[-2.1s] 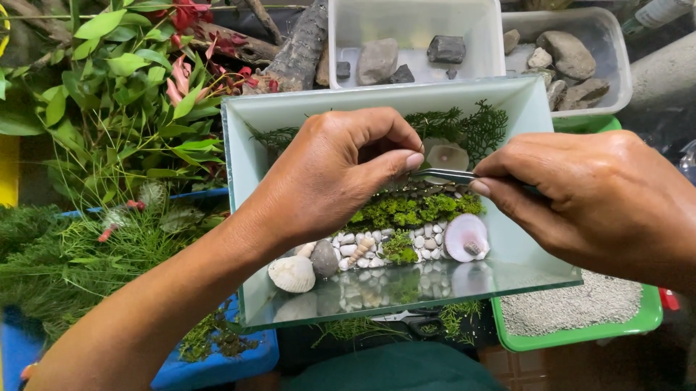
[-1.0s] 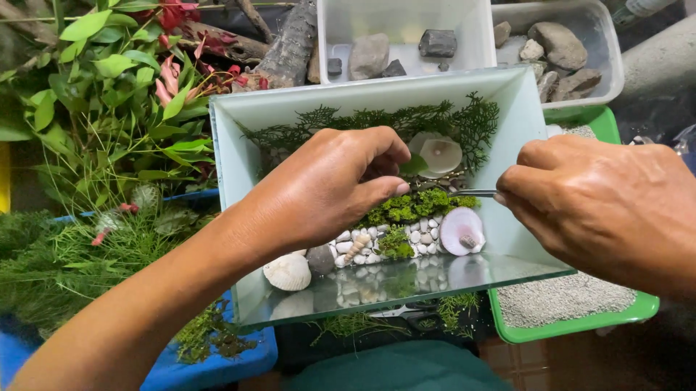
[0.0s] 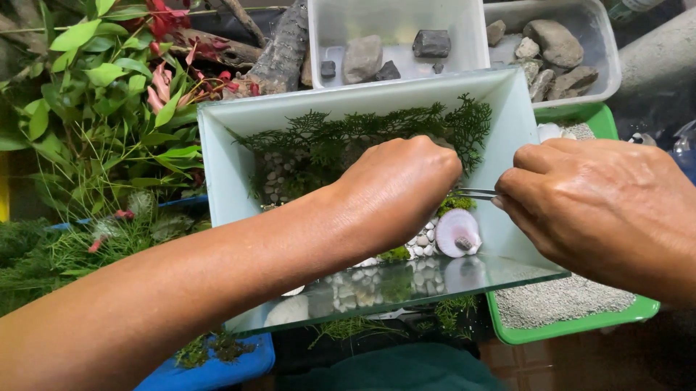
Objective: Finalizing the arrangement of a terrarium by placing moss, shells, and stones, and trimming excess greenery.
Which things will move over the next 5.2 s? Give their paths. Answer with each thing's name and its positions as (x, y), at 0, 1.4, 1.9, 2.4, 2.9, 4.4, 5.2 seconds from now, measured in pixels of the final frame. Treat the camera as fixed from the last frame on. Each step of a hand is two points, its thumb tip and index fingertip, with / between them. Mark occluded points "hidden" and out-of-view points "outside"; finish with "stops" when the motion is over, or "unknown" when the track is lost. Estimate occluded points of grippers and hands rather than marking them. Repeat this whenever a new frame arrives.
left hand: (406, 190)/(422, 195) (372, 203)/(407, 192) (366, 204)/(388, 201) (366, 208)/(388, 203) (362, 208)/(387, 203) (433, 198)/(442, 208) (431, 199)/(440, 214)
right hand: (503, 190)/(545, 206) (508, 196)/(535, 219) (519, 201)/(521, 221) (518, 204)/(524, 224) (514, 202)/(519, 223) (503, 200)/(506, 224) (506, 200)/(508, 228)

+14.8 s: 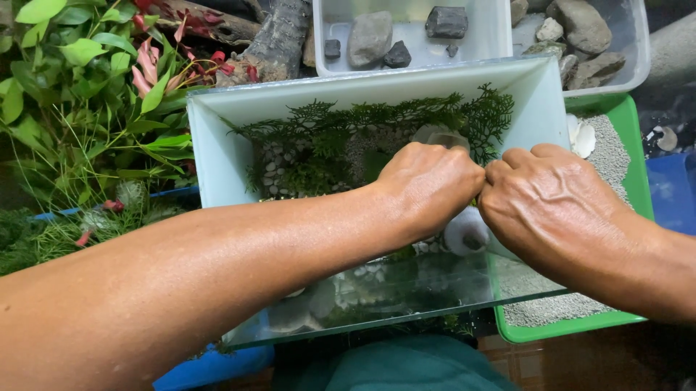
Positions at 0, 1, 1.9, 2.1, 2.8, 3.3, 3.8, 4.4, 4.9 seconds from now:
round-leaved green sprig: (374, 164) (375, 163) (375, 163) (374, 163) (406, 168) stops
left hand: (449, 187)/(452, 201) (444, 188)/(451, 199) (446, 187)/(451, 199) (449, 186)/(450, 200) (453, 183)/(457, 196) (438, 175)/(444, 184) (418, 176)/(391, 183) (264, 350)/(269, 310) (224, 375)/(229, 347)
right hand: (512, 195)/(517, 219) (512, 197)/(514, 220) (511, 198)/(515, 221) (510, 199)/(514, 220) (516, 197)/(518, 223) (555, 197)/(559, 217) (549, 192)/(551, 203) (511, 181)/(509, 188) (521, 179)/(522, 193)

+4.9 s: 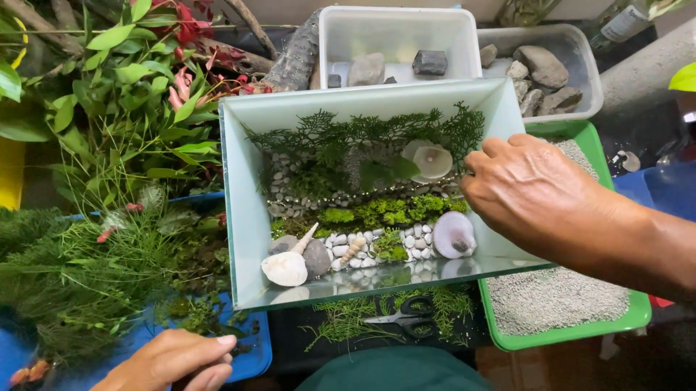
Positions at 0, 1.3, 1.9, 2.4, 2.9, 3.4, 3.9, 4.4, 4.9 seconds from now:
metal tweezers: hidden (461, 185) (452, 343) hidden hidden hidden hidden hidden hidden
thin green stem: hidden hidden hidden hidden (389, 328) (393, 336) (396, 319) stops
left hand: (225, 361)/(233, 330) (352, 363)/(365, 349) (327, 327)/(329, 315) (375, 312)/(360, 305) (367, 316)/(364, 306) outside/(368, 378) (389, 323)/(390, 317) (396, 322)/(396, 318) (397, 322)/(398, 317)
right hand: (492, 185)/(494, 199) (508, 191)/(503, 198) (485, 332)/(501, 352) (427, 313)/(453, 318) (425, 309)/(416, 303) (434, 323)/(431, 319) (400, 323)/(401, 324) (405, 322)/(405, 315) (405, 321)/(403, 316)

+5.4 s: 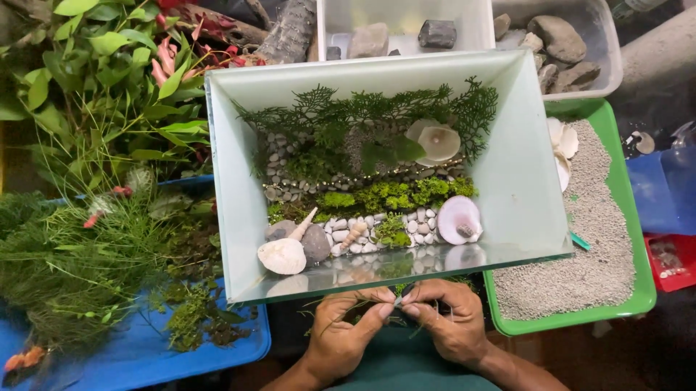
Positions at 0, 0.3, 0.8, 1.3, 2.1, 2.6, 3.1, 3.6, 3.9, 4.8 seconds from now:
black-handled scissors: (400, 299) (400, 299) (400, 299) (400, 299) (410, 312) (429, 346) (441, 323) stops
thin green stem: (398, 302) (393, 310) (400, 320) (396, 323) (399, 316) (406, 320) (395, 301) (396, 304) (399, 303) (397, 312)
left hand: (387, 306)/(391, 300) (380, 309)/(380, 313) (390, 323)/(401, 298) (385, 322)/(393, 314) (393, 323)/(401, 300) (400, 323)/(408, 311) (390, 312)/(394, 292) (391, 313)/(394, 296) (396, 312)/(398, 297) (394, 318)/(397, 311)
right hand: (407, 307)/(409, 303) (422, 313)/(420, 307) (402, 323)/(401, 320) (416, 302)/(451, 315) (440, 315)/(402, 283) (446, 353)/(424, 319) (456, 350)/(430, 299) (456, 359)/(426, 306) (451, 359)/(424, 306) (459, 340)/(430, 305)

